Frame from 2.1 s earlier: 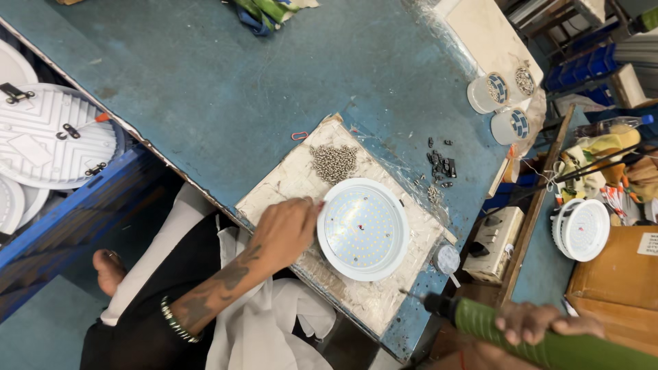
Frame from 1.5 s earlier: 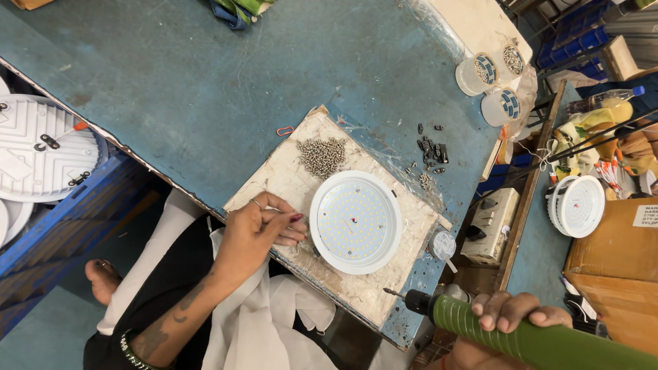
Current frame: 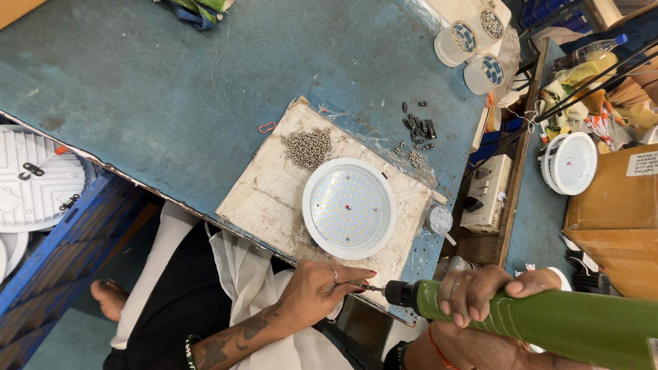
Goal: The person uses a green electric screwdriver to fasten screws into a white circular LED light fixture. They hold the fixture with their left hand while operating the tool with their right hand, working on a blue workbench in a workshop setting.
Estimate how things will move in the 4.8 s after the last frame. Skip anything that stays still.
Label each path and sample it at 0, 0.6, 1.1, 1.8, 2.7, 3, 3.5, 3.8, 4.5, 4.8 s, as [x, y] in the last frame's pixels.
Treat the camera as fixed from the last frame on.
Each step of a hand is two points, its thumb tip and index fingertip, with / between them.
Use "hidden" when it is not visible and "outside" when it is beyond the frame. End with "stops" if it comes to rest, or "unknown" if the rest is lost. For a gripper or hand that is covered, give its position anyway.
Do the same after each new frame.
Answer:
green electric screwdriver: [540, 317] [538, 316] [531, 297] [494, 272] [487, 268] [495, 267] [523, 284] [529, 292] [527, 298] [542, 302]
white circular LED light fixture: [349, 209] [349, 209] [349, 209] [352, 212] [353, 212] [354, 216] [359, 220] stops
small silver screw: [365, 287] [368, 280] [364, 258] [353, 241] [349, 236] hidden hidden hidden hidden hidden
left hand: [357, 285]/[371, 272] [365, 281]/[381, 253] [322, 184]/[298, 145] [317, 205]/[325, 165] [318, 202]/[334, 170] [320, 200]/[332, 170] [295, 177]/[304, 155] [266, 154]/[272, 142] [309, 160]/[306, 158] [310, 161]/[308, 159]
right hand: [593, 349]/[518, 283] [556, 349]/[530, 288] [560, 342]/[493, 271] [508, 310]/[459, 245] [501, 304]/[448, 244] [511, 298]/[457, 242] [560, 324]/[495, 268] [560, 330]/[495, 274] [563, 338]/[494, 280] [583, 346]/[505, 280]

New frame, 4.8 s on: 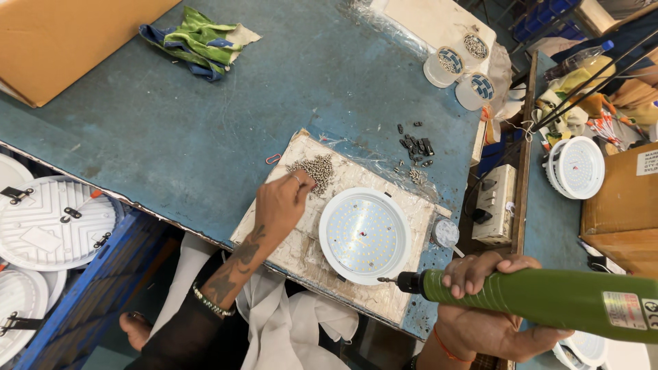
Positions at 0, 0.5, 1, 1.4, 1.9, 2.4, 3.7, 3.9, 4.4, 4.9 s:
green electric screwdriver: [535, 296] [525, 275] [519, 276] [517, 278] [517, 279] [524, 278] [481, 278] [473, 280] [464, 280] [463, 260]
left hand: [310, 183]/[309, 182] [349, 251]/[348, 233] [347, 256]/[345, 239] [348, 255]/[345, 240] [352, 260]/[344, 241] [357, 186]/[348, 158] [330, 211]/[338, 192] [328, 220]/[343, 192] [327, 218]/[341, 191] [325, 224]/[339, 196]
right hand: [579, 337]/[497, 278] [574, 325]/[483, 258] [561, 322]/[474, 255] [560, 325]/[474, 257] [558, 326]/[473, 258] [567, 321]/[485, 255] [503, 317]/[448, 255] [481, 315]/[442, 253] [486, 321]/[435, 256] [486, 299]/[428, 245]

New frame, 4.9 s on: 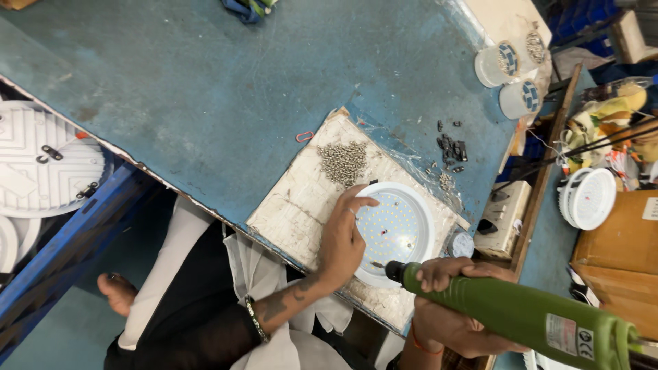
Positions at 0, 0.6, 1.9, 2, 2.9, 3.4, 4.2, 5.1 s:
green electric screwdriver: [509, 309] [503, 304] [487, 302] [482, 302] [479, 306] [489, 297] [467, 303] [529, 341]
left hand: [349, 227]/[373, 202] [345, 228]/[370, 208] [348, 231]/[373, 212] [347, 231]/[371, 211] [348, 234]/[369, 214] [346, 234]/[369, 215] [342, 233]/[365, 212] [350, 236]/[377, 219]
right hand: [528, 358]/[469, 281] [502, 344]/[464, 285] [473, 272]/[448, 292] [507, 291]/[474, 309] [487, 290]/[463, 310] [499, 306]/[479, 282] [471, 289]/[445, 307] outside/[487, 304]

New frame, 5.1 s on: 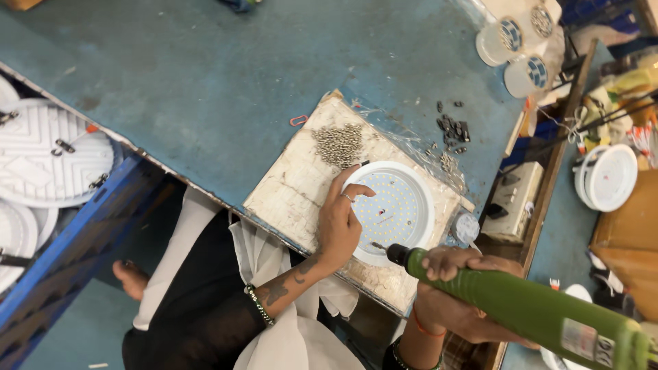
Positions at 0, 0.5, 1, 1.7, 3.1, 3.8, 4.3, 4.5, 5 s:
green electric screwdriver: [519, 304] [507, 309] [500, 309] [532, 323] [485, 305] [447, 291] [457, 293] [493, 284] [541, 317]
left hand: [344, 211]/[370, 193] [346, 204]/[370, 192] [347, 206]/[371, 195] [370, 248]/[380, 246] [347, 197]/[365, 156] [345, 196]/[360, 157] [346, 199]/[360, 159] [345, 200]/[359, 162] [381, 238]/[383, 237]
right hand: [540, 356]/[477, 270] [521, 355]/[462, 273] [518, 357]/[457, 273] outside/[485, 286] [502, 345]/[454, 272] [455, 318]/[438, 272] [472, 329]/[440, 262] [509, 326]/[455, 260] outside/[504, 286]

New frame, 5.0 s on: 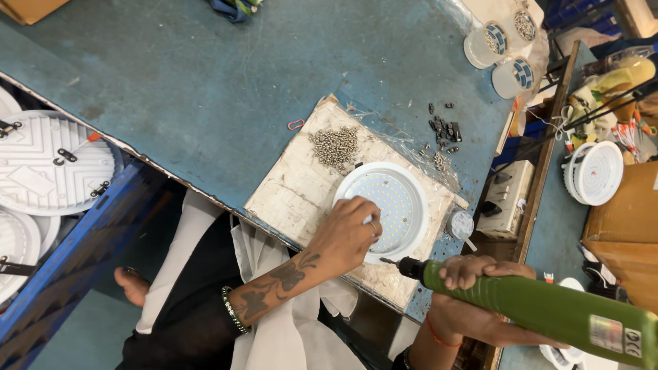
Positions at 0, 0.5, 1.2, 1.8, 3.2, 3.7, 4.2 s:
green electric screwdriver: [529, 304] [539, 307] [551, 310] [577, 324] [498, 297] [499, 301] [488, 305]
left hand: [373, 237]/[375, 236] [367, 247]/[365, 251] [378, 232]/[388, 228] [388, 230]/[379, 248] [354, 188]/[352, 172] [351, 188]/[353, 174] [351, 192]/[348, 171]
right hand: [564, 355]/[493, 276] [566, 354]/[491, 278] [588, 365]/[513, 280] outside/[536, 293] [516, 345]/[457, 272] [522, 344]/[462, 270] [496, 348]/[446, 271]

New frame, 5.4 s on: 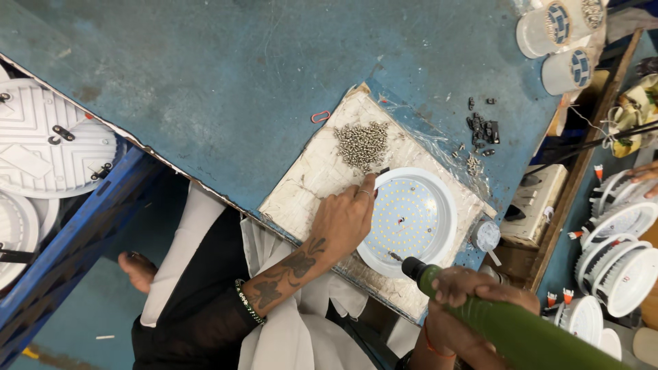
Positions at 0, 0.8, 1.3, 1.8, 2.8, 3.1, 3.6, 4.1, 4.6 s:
green electric screwdriver: [509, 329] [560, 311] [580, 323] [588, 292] [564, 321] [561, 312] [544, 304] [612, 340] [569, 340]
left hand: [371, 198]/[369, 174] [372, 213]/[364, 193] [423, 173]/[425, 159] [402, 187]/[412, 167] [400, 186]/[409, 166] [399, 187]/[409, 168] [398, 183]/[404, 167] [387, 185]/[392, 161] [391, 190]/[394, 165]
right hand: [516, 369]/[497, 291] [571, 360]/[515, 279] [595, 369]/[533, 284] [605, 342]/[535, 266] outside/[519, 281] [575, 360]/[523, 274] [547, 346]/[518, 268] outside/[550, 300] outside/[515, 296]

